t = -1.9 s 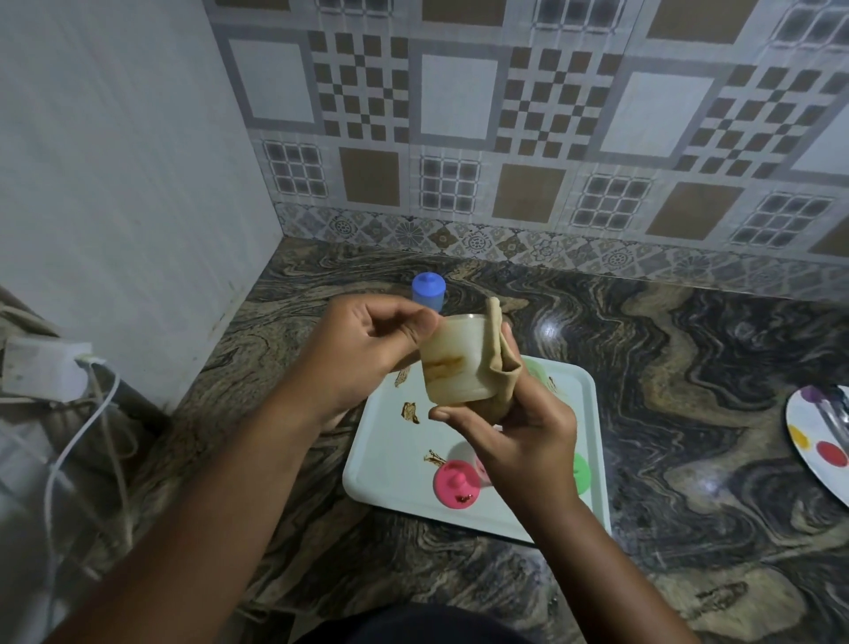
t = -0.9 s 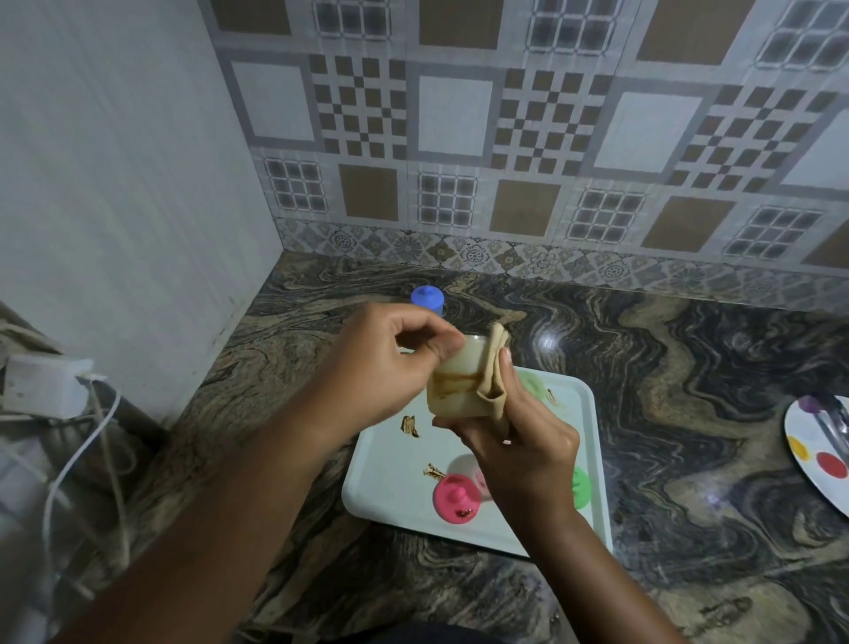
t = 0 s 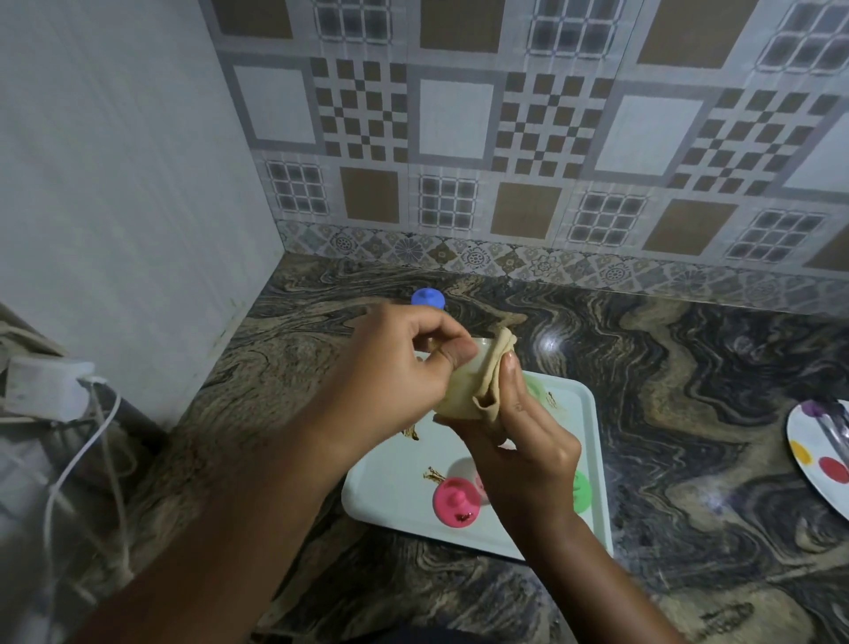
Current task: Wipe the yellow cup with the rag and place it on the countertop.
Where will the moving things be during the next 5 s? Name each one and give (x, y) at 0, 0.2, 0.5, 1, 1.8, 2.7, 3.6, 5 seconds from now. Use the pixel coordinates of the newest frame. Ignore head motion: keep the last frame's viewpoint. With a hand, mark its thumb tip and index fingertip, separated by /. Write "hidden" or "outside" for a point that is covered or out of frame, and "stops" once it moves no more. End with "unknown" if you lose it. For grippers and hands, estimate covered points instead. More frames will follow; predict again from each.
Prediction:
beige rag: (494, 380) (512, 375) (485, 380) (497, 380) (506, 376) (511, 384) (477, 381) (492, 374)
left hand: (475, 340)/(476, 343) (463, 324)/(464, 328) (475, 343)/(475, 356) (488, 338)/(487, 342) (462, 333)/(462, 337) (458, 337)/(463, 333) (468, 342)/(468, 345) (453, 328)/(460, 333)
right hand: (447, 407)/(496, 354) (466, 399)/(505, 355) (442, 413)/(487, 361) (452, 410)/(504, 358) (454, 402)/(503, 350) (460, 402)/(493, 377) (438, 411)/(489, 357) (444, 405)/(499, 350)

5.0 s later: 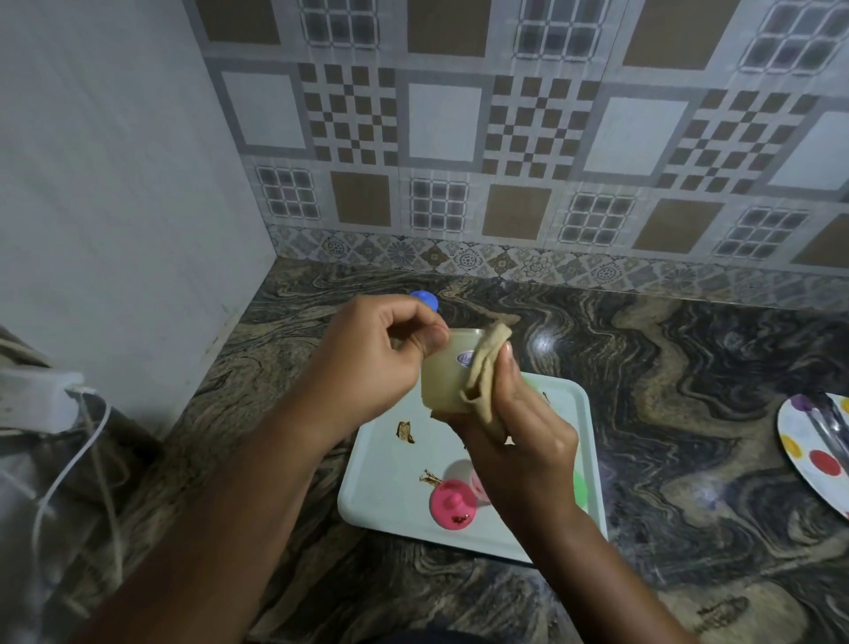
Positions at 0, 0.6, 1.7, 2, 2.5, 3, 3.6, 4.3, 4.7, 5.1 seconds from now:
translucent yellow cup: (451, 372) (444, 360) (437, 336) (447, 328) (466, 317) (461, 315) stops
beige rag: (484, 377) (471, 367) (493, 353) (494, 313) (497, 288) (495, 293) (551, 359) (580, 503) (596, 514) (597, 520)
yellow lid with knob: hidden hidden (533, 520) (533, 520) (533, 520) (533, 520) (533, 520) (541, 515) (564, 515) (563, 483)
left hand: (444, 331)/(451, 336) (440, 323)/(440, 326) (428, 326)/(429, 321) (443, 339)/(444, 336) (461, 316)/(461, 325) (460, 322)/(460, 323) (545, 418)/(544, 400) (554, 526)/(539, 506) (579, 514)/(571, 497) (560, 495)/(547, 468)
right hand: (437, 409)/(491, 352) (444, 397)/(485, 345) (501, 359)/(486, 342) (494, 322)/(499, 302) (496, 289)/(504, 282) (495, 291)/(501, 287) (563, 349)/(548, 372) (588, 511)/(584, 492) (609, 516)/(595, 495) (612, 472)/(591, 457)

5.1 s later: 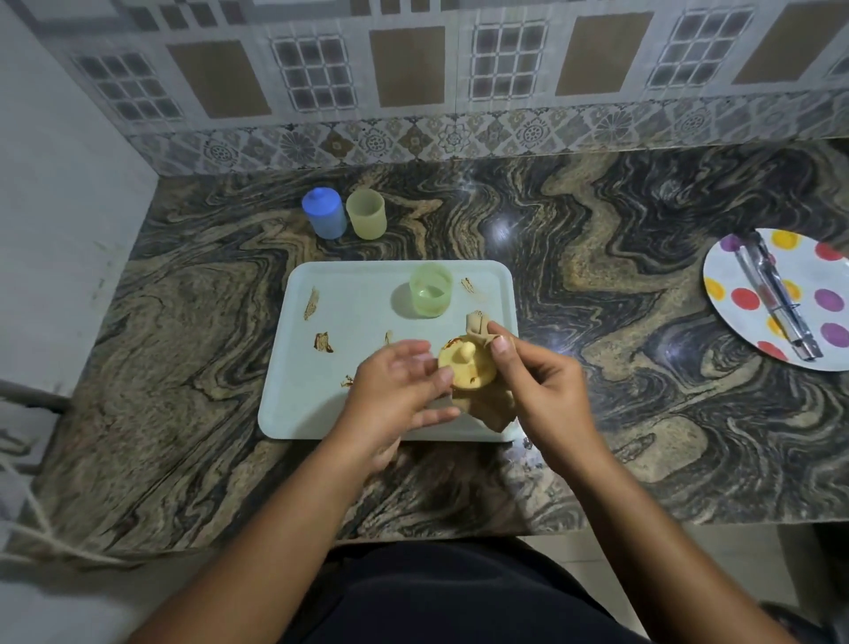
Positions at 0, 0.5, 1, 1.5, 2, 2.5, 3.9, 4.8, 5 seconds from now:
beige rag: (488, 392) (370, 311) (356, 338) (340, 306) (354, 283) (343, 280) (347, 272) (356, 274) (357, 274)
yellow lid with knob: (466, 363) (353, 306) (337, 314) (327, 294) (337, 295) (329, 304) (324, 296) (338, 311) (334, 303)
left hand: (450, 374)/(440, 350) (345, 318)/(359, 305) (298, 312)/(331, 300) (307, 310)/(334, 289) (328, 323)/(338, 281) (304, 316)/(307, 270) (315, 318)/(299, 265) (326, 333)/(307, 275) (307, 323)/(303, 282)
right hand: (500, 343)/(485, 332) (374, 336)/(382, 293) (362, 304)/(347, 286) (336, 332)/(348, 292) (353, 291)/(337, 283) (344, 291)/(332, 268) (340, 296)/(341, 268) (359, 289)/(343, 273) (354, 307)/(352, 281)

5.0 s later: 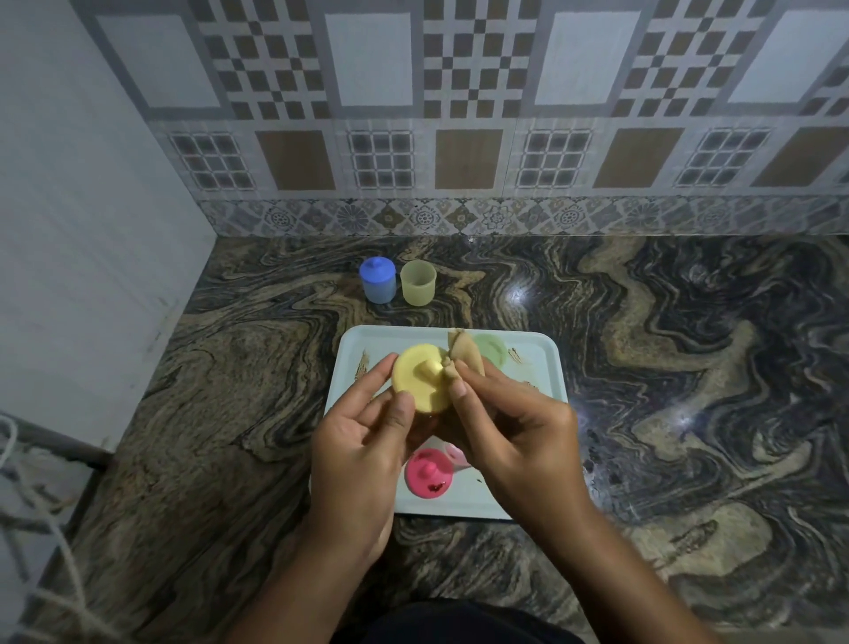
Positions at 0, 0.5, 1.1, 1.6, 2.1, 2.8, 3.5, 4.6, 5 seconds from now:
beige rag: (463, 357) (458, 358) (461, 350) (461, 349) (457, 356) (463, 348) (459, 353) (453, 289) (453, 250)
yellow lid with knob: (423, 378) (420, 379) (422, 376) (419, 376) (418, 379) (428, 392) (426, 402) (409, 324) (414, 272)
left hand: (415, 403)/(402, 359) (418, 405)/(403, 352) (411, 391)/(404, 352) (418, 398)/(401, 348) (400, 391)/(397, 350) (410, 400)/(417, 357) (402, 397)/(420, 366) (400, 315)/(401, 309) (412, 262)/(405, 257)
right hand: (459, 389)/(456, 363) (457, 386)/(449, 361) (460, 379)/(453, 354) (457, 381)/(453, 356) (454, 385)/(449, 363) (459, 375)/(454, 351) (460, 377)/(455, 360) (451, 307)/(449, 284) (450, 265)/(451, 249)

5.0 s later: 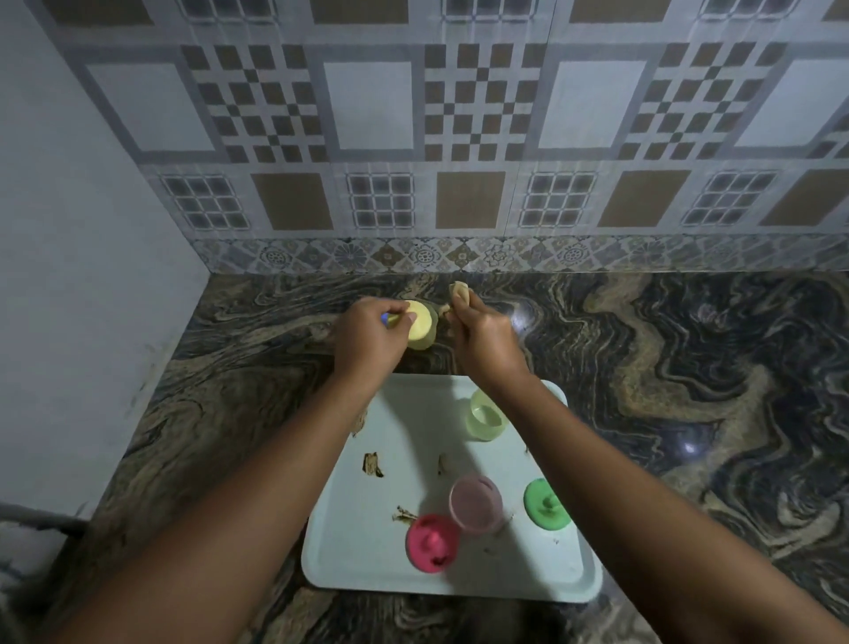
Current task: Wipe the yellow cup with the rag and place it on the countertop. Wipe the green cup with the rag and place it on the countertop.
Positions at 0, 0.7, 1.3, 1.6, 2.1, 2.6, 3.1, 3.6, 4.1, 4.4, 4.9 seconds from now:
beige rag: (456, 300) (467, 295) (473, 297) (507, 304) (531, 388) (545, 386) (515, 406) (481, 419) (484, 397) (494, 405) (489, 418)
translucent green cup: (486, 416) (486, 416) (486, 416) (486, 416) (490, 414) (507, 408) (461, 395) (423, 410) (428, 399) (434, 401) (437, 410)
left hand: (414, 314)/(407, 308) (424, 309)/(417, 304) (427, 306)/(411, 285) (434, 312)/(430, 299) (476, 429)/(490, 413) (488, 397)/(493, 389) (440, 361)/(447, 348) (407, 373)/(416, 362) (412, 359)/(417, 355) (422, 363)/(434, 350) (432, 359)/(442, 336)
right hand: (454, 316)/(455, 298) (465, 306)/(466, 294) (471, 308)/(471, 296) (512, 314)/(510, 302) (533, 393)/(523, 390) (555, 386)/(545, 372) (458, 449)/(503, 360) (417, 469)/(453, 375) (423, 449)/(483, 361) (426, 455)/(479, 363) (420, 457)/(492, 354)

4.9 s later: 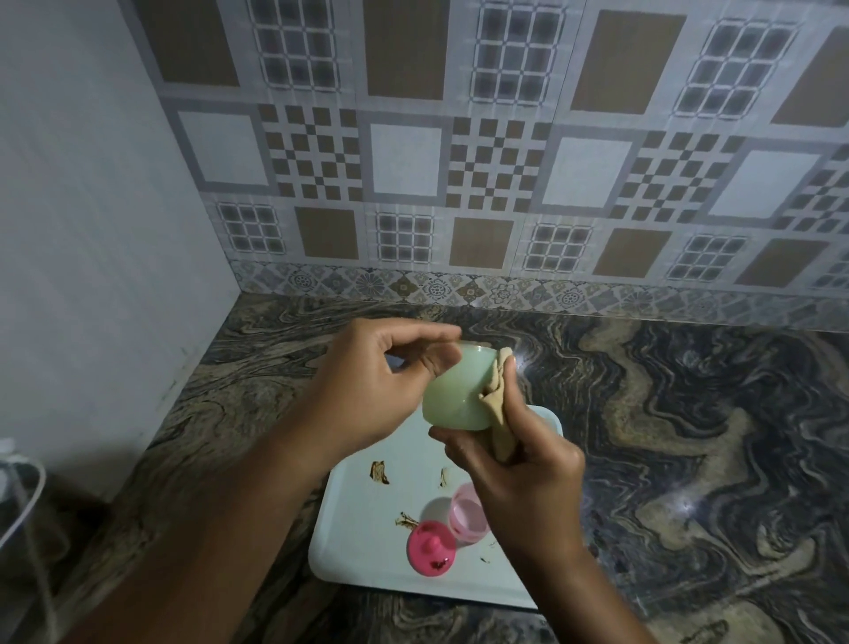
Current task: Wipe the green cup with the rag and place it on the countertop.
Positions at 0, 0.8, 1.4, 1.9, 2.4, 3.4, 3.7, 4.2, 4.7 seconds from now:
beige rag: (499, 400) (503, 398) (518, 400) (523, 399) (489, 408) (500, 402) (507, 400) (510, 401) (494, 407)
translucent green cup: (459, 386) (469, 385) (478, 377) (478, 374) (458, 392) (473, 389) (473, 380) (478, 382) (471, 389)
left hand: (458, 346)/(465, 330) (470, 345)/(474, 346) (461, 342)/(463, 339) (458, 345)/(463, 340) (459, 352)/(464, 349) (479, 351)/(479, 347) (470, 354)/(471, 345) (471, 355)/(471, 350) (478, 360)/(478, 359)
right hand: (443, 424)/(503, 352) (438, 424)/(510, 361) (453, 414)/(521, 359) (450, 418)/(523, 351) (434, 432)/(495, 367) (449, 425)/(505, 365) stops

